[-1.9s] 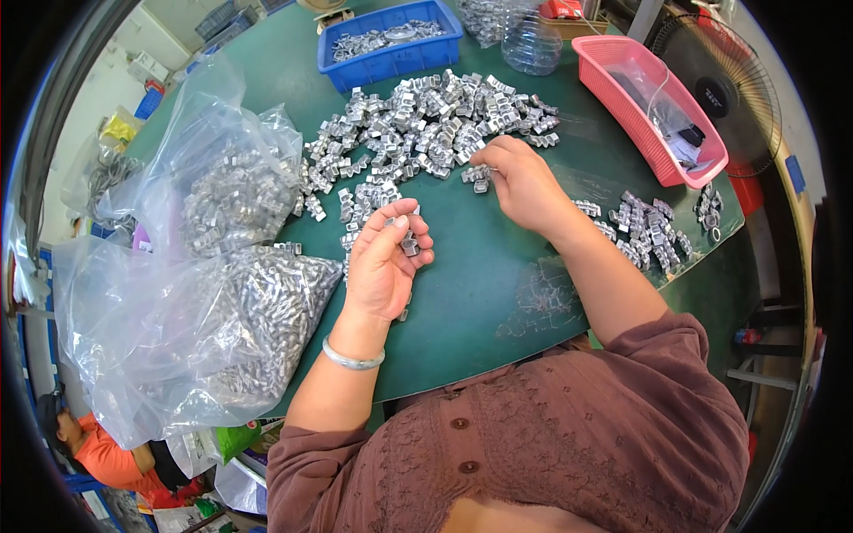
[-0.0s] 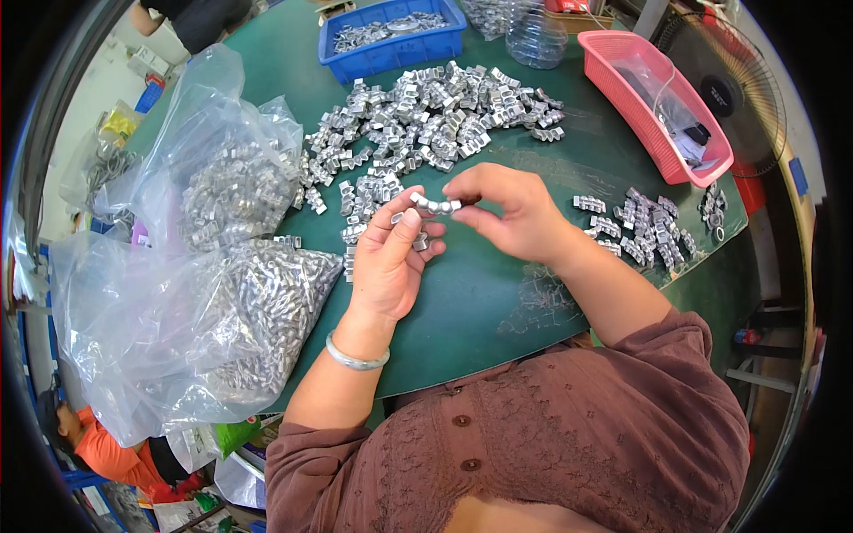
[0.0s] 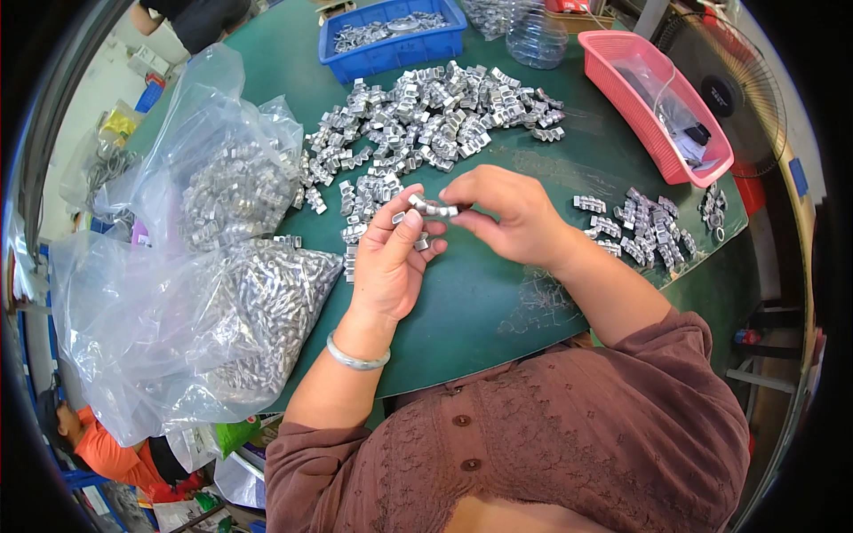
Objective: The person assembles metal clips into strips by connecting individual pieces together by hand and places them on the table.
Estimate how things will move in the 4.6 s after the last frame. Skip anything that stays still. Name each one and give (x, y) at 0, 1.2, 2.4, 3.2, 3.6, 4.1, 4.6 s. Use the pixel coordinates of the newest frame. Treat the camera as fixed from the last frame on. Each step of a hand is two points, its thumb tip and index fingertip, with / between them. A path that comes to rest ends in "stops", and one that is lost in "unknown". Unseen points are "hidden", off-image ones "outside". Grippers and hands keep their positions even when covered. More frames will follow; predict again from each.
handful of silver metal clips: (420, 241) (414, 255) (413, 250) (406, 251) (399, 242) (418, 254) (411, 253)
silver metal clip strip: (433, 208) (447, 208) (425, 220) (405, 222) hidden hidden hidden
silver metal clip strip: hidden hidden hidden (464, 197) (472, 192) (446, 210) (437, 215)
left hand: (410, 213)/(419, 194) (418, 215)/(424, 204) (407, 211)/(418, 196) (384, 205)/(405, 187) (392, 219)/(387, 190) (421, 215)/(425, 209) (406, 212)/(416, 216)
right hand: (463, 212)/(449, 190) (458, 202)/(452, 209) (455, 227)/(447, 215) (469, 206)/(453, 187) (482, 202)/(465, 177) (463, 200)/(449, 191) (466, 206)/(444, 198)

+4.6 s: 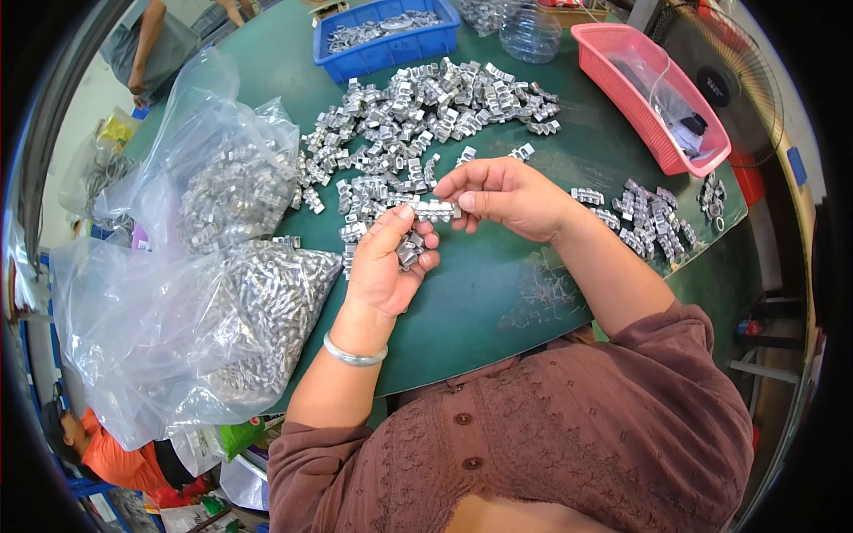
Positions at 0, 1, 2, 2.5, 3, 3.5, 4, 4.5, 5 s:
handful of silver metal clips: (409, 249) (411, 249) (421, 255) (417, 252) (413, 249) (410, 247) (404, 242) (425, 256) (438, 262)
silver metal clip strip: (521, 153) (521, 153) (521, 153) (521, 153) (521, 153) (521, 153) (511, 160) (472, 193) (441, 204)
left hand: (403, 208)/(413, 213) (406, 211)/(412, 208) (423, 216)/(426, 218) (416, 215)/(424, 216) (406, 211)/(418, 206) (391, 205)/(407, 186) (389, 209)/(396, 212) (433, 228)/(431, 213) (442, 224)/(450, 224)
right hand: (463, 201)/(440, 194) (460, 204)/(445, 196) (457, 211)/(450, 205) (460, 199)/(449, 202) (460, 199)/(448, 198) (459, 210)/(451, 194) (523, 161)/(506, 146) (476, 183)/(475, 176) (455, 204)/(441, 180)

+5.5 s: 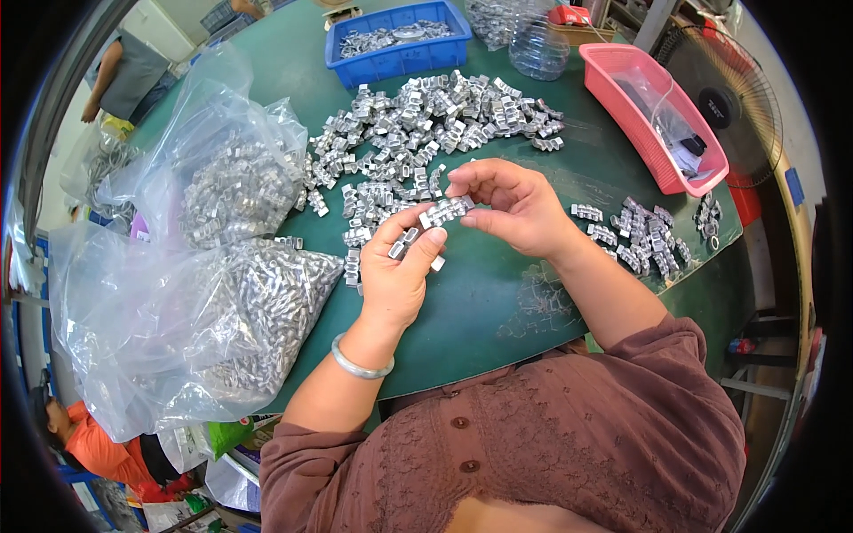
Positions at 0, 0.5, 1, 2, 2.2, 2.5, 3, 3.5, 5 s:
handful of silver metal clips: (416, 251) (417, 250) (425, 263) (422, 259) (416, 257) (411, 246) (219, 124) (173, 136) hidden
silver metal clip strip: (446, 212) (450, 212) (447, 216) (435, 223) (428, 222) (417, 219) hidden hidden hidden
pile of silver metal clips: (428, 123) (428, 123) (428, 123) (428, 123) (428, 123) (428, 123) (428, 123) (413, 134) (433, 157)
left hand: (439, 234)/(431, 210) (440, 234)/(432, 205) (427, 226)/(428, 216) (413, 223)/(426, 207) (405, 223)/(418, 204) (393, 214)/(415, 198) (194, 89)/(206, 77) (182, 122)/(185, 112) (430, 263)/(426, 232)
right hand: (470, 219)/(454, 175) (472, 222)/(457, 176) (467, 226)/(451, 190) (467, 232)/(444, 213) (471, 227)/(453, 200) (487, 177)/(479, 151) (498, 87)/(509, 62) (480, 113)/(492, 93) (526, 211)/(508, 187)

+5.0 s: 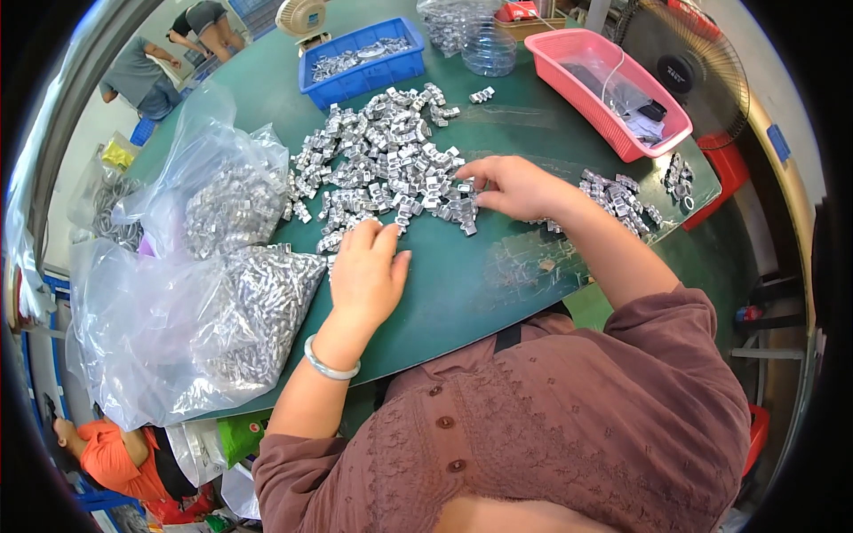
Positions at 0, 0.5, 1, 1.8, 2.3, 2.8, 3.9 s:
pile of silver metal clips: (389, 160) (372, 156) stops
silver metal clip strip: hidden (440, 223) (412, 225) (411, 205) (415, 212) (413, 210) (405, 213)
left hand: (400, 254)/(392, 226) (448, 249)/(438, 228) (423, 232)/(411, 219) (384, 213)/(386, 193) (387, 215)/(396, 207) (385, 216)/(393, 210) (384, 216)/(390, 190)
right hand: (485, 198)/(466, 178) (454, 226)/(439, 213) (432, 221)/(425, 213) (433, 210)/(411, 195) (439, 209)/(417, 192) (437, 205)/(423, 197) (461, 196)/(446, 189)

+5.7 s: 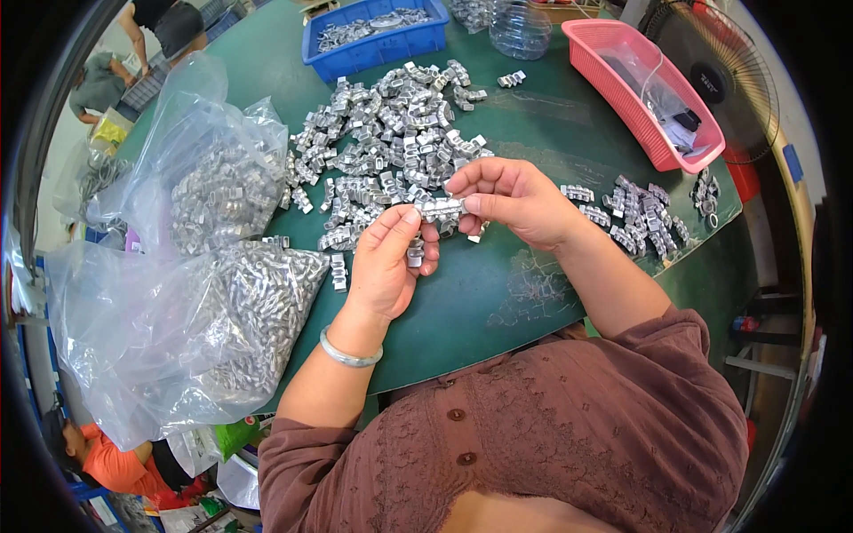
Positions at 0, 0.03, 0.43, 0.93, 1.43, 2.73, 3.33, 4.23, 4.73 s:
silver metal clip strip: (440, 209) (439, 208) (438, 205) (427, 216) (412, 221) hidden hidden hidden hidden
silver metal clip strip: hidden hidden hidden hidden (482, 162) (435, 197) (420, 211) (400, 218) hidden
silver metal clip strip: hidden hidden hidden hidden hidden hidden hidden (485, 163) (430, 212)
left hand: (408, 210)/(423, 213) (408, 211)/(423, 215) (403, 209)/(421, 209) (407, 215)/(413, 182) (414, 217)/(422, 192) (407, 208)/(412, 205) (402, 211)/(409, 179) (405, 215)/(417, 189) (419, 214)/(428, 208)
right hand: (467, 198)/(455, 189) (467, 199)/(455, 190) (465, 198)/(452, 187) (487, 175)/(472, 164) (484, 173)/(484, 158) (467, 180)/(455, 186) (463, 205)/(449, 188) (501, 165)/(484, 148) (450, 227)/(428, 195)

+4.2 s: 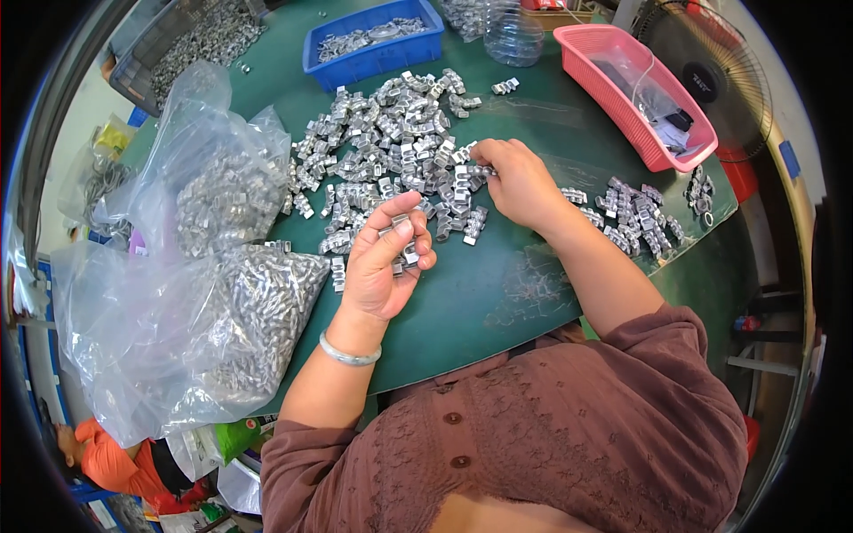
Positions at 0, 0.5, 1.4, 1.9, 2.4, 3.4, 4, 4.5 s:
silver metal clip strip: (481, 171) (428, 218) (435, 207) (432, 209) (419, 224) (402, 231) (414, 256) (415, 251)
silver metal clip strip: hidden hidden hidden hidden hidden (454, 186) (443, 207) (440, 198)
left hand: (404, 221)/(415, 196) (417, 220)/(426, 214) (405, 218)/(419, 212) (400, 215)/(416, 212) (398, 213)/(407, 196) (391, 213)/(400, 194) (418, 221)/(424, 216) (413, 215)/(422, 215)
right hand: (496, 172)/(480, 156) (447, 232)/(425, 201) (461, 190)/(448, 186) (461, 194)/(448, 189) (451, 234)/(442, 225) (462, 180)/(458, 183) (459, 180)/(462, 197) (466, 174)/(462, 191)

